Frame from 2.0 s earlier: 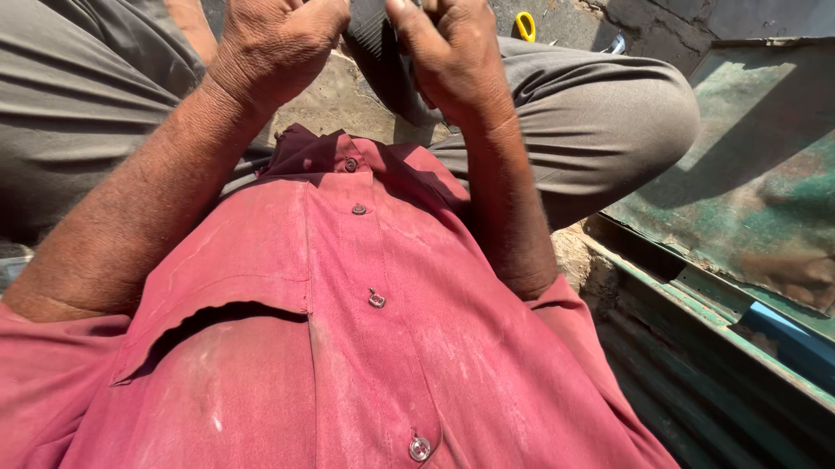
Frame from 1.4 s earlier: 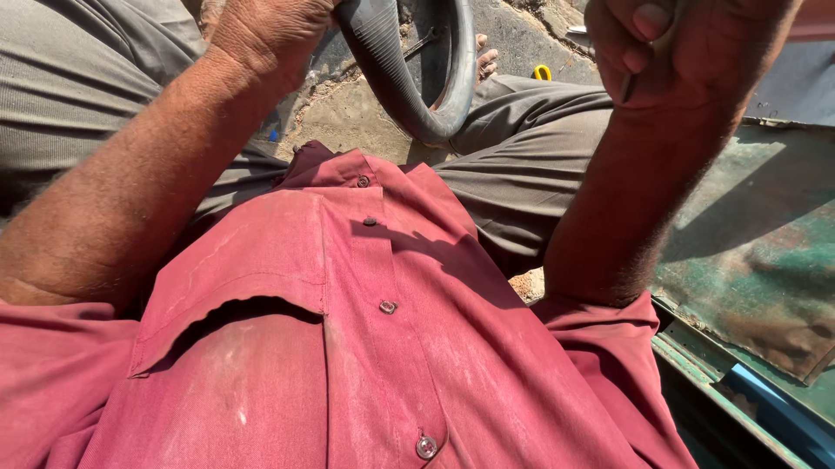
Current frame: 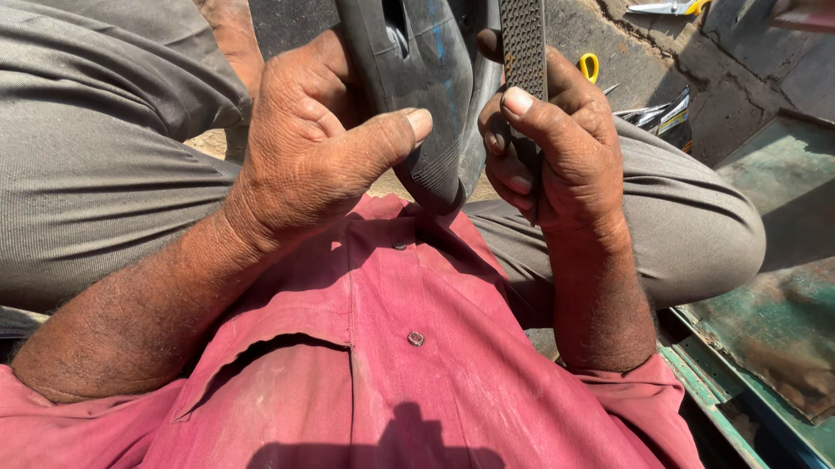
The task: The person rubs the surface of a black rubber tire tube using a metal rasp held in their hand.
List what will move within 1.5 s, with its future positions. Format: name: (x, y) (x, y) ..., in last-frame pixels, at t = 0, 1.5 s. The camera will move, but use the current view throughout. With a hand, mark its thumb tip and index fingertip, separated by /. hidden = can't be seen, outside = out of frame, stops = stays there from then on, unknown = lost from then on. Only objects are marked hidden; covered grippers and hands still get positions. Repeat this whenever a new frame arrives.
black rubber tire tube: (424, 85) (412, 149)
metal rasp: (523, 55) (553, 108)
left hand: (416, 126)/(425, 75) (419, 97)/(405, 65)
right hand: (515, 96)/(491, 38) (549, 141)/(518, 73)

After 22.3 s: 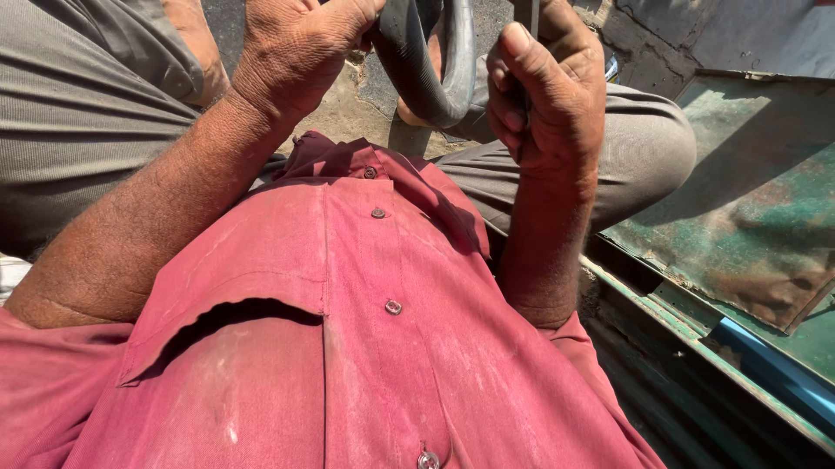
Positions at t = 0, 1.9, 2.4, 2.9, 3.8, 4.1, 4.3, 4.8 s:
black rubber tire tube: (412, 63) outside outside (206, 66) (158, 112) (192, 89) (209, 69) (191, 69)
metal rasp: (530, 21) outside outside outside outside (338, 10) (273, 42) (226, 47)
right hand: (516, 33)/(511, 6) outside outside (257, 29)/outside (265, 17)/outside (347, 93)/(338, 11) (319, 121)/(303, 33) (325, 159)/(289, 72)

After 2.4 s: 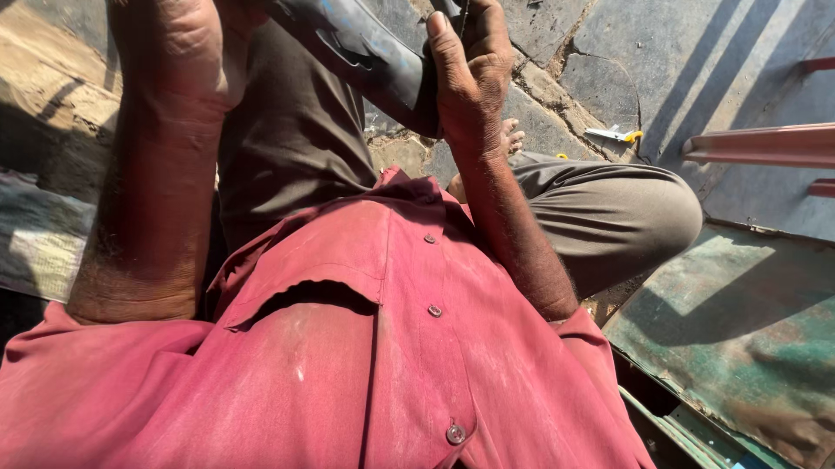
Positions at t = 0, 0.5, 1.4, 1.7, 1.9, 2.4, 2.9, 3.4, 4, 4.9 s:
black rubber tire tube: (361, 55) (346, 111) (332, 117) (355, 110) (362, 105) (351, 103) (361, 108) (366, 109) (406, 102) (372, 106)
metal rasp: (462, 16) (403, 78) (413, 74) (447, 89) (400, 100) (374, 96) (384, 90) (390, 100) (393, 122) (399, 122)
right hand: (440, 27)/outside (385, 96)/(404, 54) (398, 88)/(406, 54) (439, 137)/(445, 90) (413, 153)/(420, 99) (412, 177)/(406, 118) (410, 151)/(404, 88) (421, 171)/(416, 115) (439, 206)/(429, 143) (434, 194)/(428, 138)

